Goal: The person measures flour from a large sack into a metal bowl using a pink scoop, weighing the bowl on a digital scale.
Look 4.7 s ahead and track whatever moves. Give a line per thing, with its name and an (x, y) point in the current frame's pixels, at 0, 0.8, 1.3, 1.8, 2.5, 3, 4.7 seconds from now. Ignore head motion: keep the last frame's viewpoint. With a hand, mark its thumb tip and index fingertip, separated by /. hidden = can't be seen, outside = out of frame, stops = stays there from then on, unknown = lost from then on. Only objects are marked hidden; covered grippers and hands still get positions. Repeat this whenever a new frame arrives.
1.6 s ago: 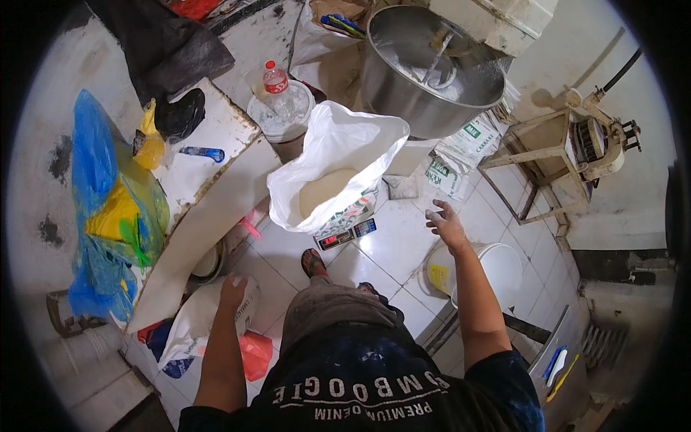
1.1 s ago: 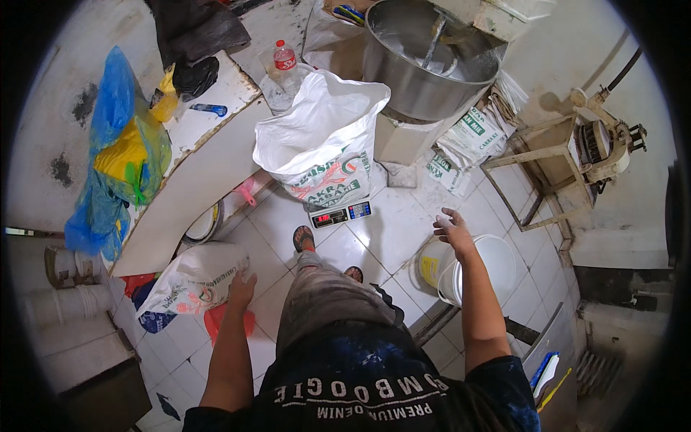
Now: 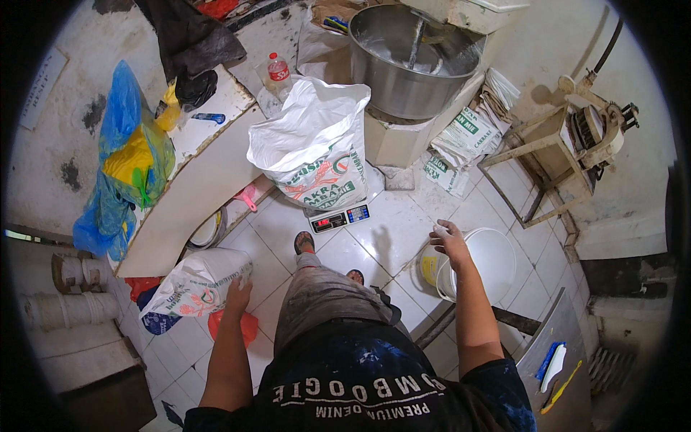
left hand: (249, 282)/(241, 278) (249, 280)/(241, 275) (249, 280)/(240, 274) (249, 280)/(241, 275) (247, 278)/(239, 272) (247, 280)/(239, 273) (304, 162)/(304, 150)

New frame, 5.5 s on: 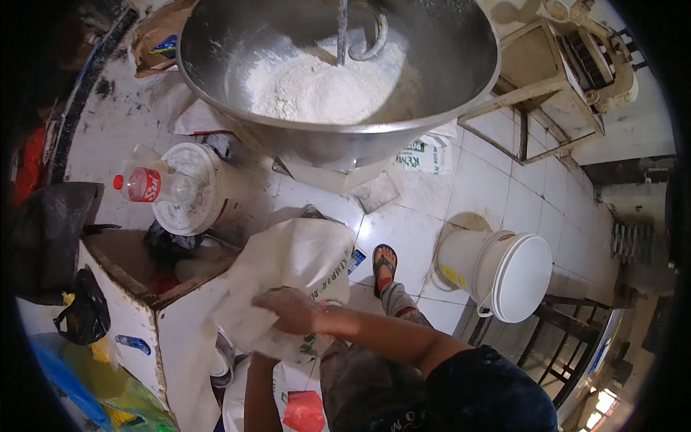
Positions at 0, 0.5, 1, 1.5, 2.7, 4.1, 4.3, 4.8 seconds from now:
white flour sack with green and orange print: (292, 283) (298, 265) (300, 264) (299, 265) (301, 284) (278, 320) (274, 328) (260, 375)
left hand: (291, 341)/(278, 321) (267, 291)/(265, 284) (253, 280)/(261, 270) (249, 273)/(259, 266) (264, 322)/(239, 297) (266, 347)/(256, 320) (266, 355)/(238, 323) (246, 391)/(232, 376)
right hand: (272, 324)/(254, 303) (298, 330)/(286, 315) (415, 301)/(414, 293) (424, 300)/(423, 293) (431, 323)/(432, 319) (368, 323)/(366, 302) (371, 326)/(373, 310) (332, 355)/(279, 336)

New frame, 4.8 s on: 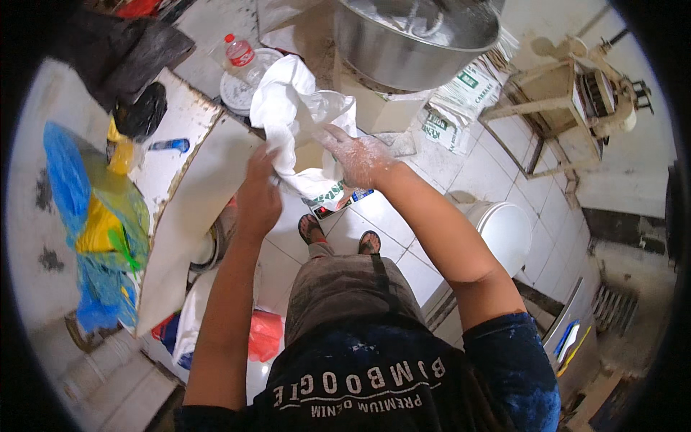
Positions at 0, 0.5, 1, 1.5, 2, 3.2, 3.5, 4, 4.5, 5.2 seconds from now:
white flour sack with green and orange print: (308, 135) (298, 143) (308, 158) (307, 179) (307, 179) (306, 141) (307, 146) stops
left hand: (267, 182)/(271, 152) (299, 210)/(293, 197) (290, 209)/(283, 207) (240, 197)/(233, 196) (264, 129)/(284, 116) (270, 146)/(270, 118) (278, 152)/(298, 144) (246, 188)/(239, 178) (311, 181)/(304, 163) (309, 172)/(302, 156)
right hand: (352, 168)/(322, 137) (344, 170)/(313, 155) (377, 146)/(376, 143) (346, 124)/(346, 110) (308, 56)/(272, 50) (337, 172)/(334, 133) (306, 154)/(305, 127) (302, 134)/(300, 122) (291, 151)/(295, 149) (288, 153)/(290, 149)

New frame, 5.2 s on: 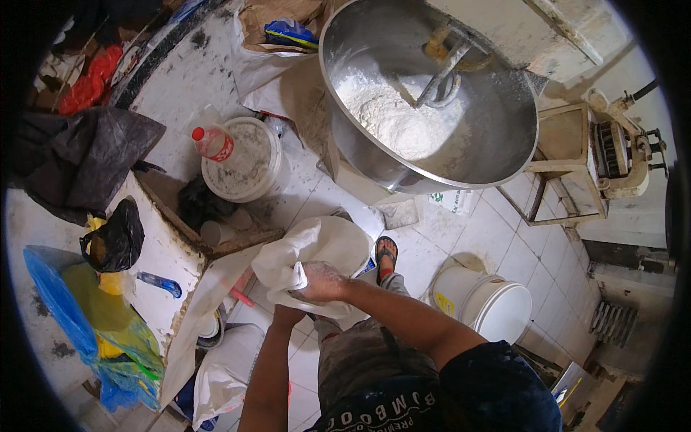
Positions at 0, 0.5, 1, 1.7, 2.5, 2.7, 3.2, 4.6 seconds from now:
white flour sack with green and orange print: (311, 259) (311, 258) (311, 254) (329, 256) (313, 289) (315, 289) (320, 293) (320, 293)
left hand: (314, 297)/(305, 281) (312, 298)/(303, 283) (313, 298)/(308, 285) (276, 327)/(263, 303) (254, 381)/(242, 371) (260, 393)/(249, 384) (269, 407)/(261, 400) (283, 411)/(275, 403)
right hand: (291, 292)/(293, 279) (290, 295)/(289, 275) (288, 290)/(289, 263) (388, 238)/(405, 232) (424, 267)/(443, 271) (407, 277)/(415, 274) (414, 283)/(410, 270) (485, 284)/(484, 287)

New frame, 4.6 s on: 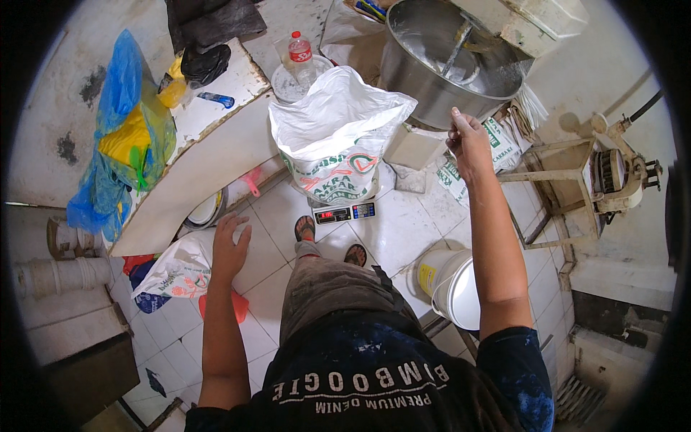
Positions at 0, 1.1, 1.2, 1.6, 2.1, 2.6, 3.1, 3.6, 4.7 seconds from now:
white flour sack with green and orange print: (338, 138) (343, 133) (343, 134) (342, 129) (341, 128) (331, 126) (336, 130) (336, 131) (324, 116)
left hand: (247, 230)/(245, 221) (325, 151)/(318, 131) (323, 160)/(318, 142) (321, 154)/(317, 130) (319, 175)/(319, 167) (282, 177)/(276, 157) (248, 269)/(242, 267) (259, 245)/(253, 241) (315, 140)/(315, 127)
right hand: (455, 109)/(457, 122) (465, 130)/(460, 134) (466, 134)/(461, 137) (446, 129)/(441, 128) (435, 123)/(430, 123) (389, 89)/(404, 91) (425, 81)/(415, 94) (421, 101)/(421, 98) (314, 164)/(327, 136)

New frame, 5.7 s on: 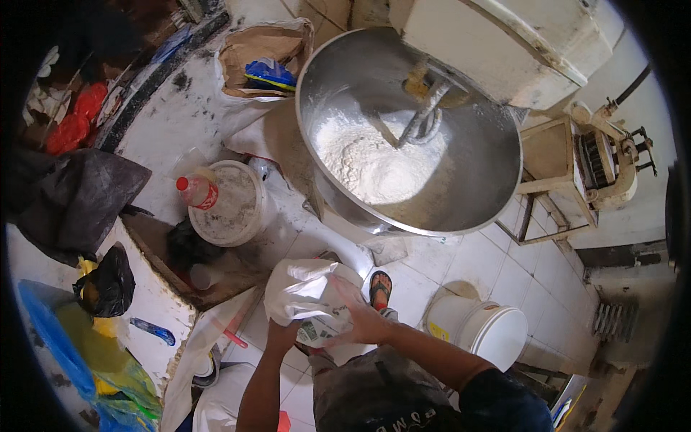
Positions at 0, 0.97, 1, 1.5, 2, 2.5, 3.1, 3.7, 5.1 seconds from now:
white flour sack with green and orange print: (313, 299) (323, 304) (326, 308) (254, 406) hidden (668, 230) hidden (612, 161) hidden
left hand: (306, 318)/(304, 305) (300, 321)/(288, 315) (297, 326)/(285, 319) outside/(101, 387) unknown
right hand: (326, 328)/(329, 282) (395, 337)/(391, 326) (399, 332)/(397, 326) (378, 308)/(361, 313) (511, 350)/(496, 333) unknown

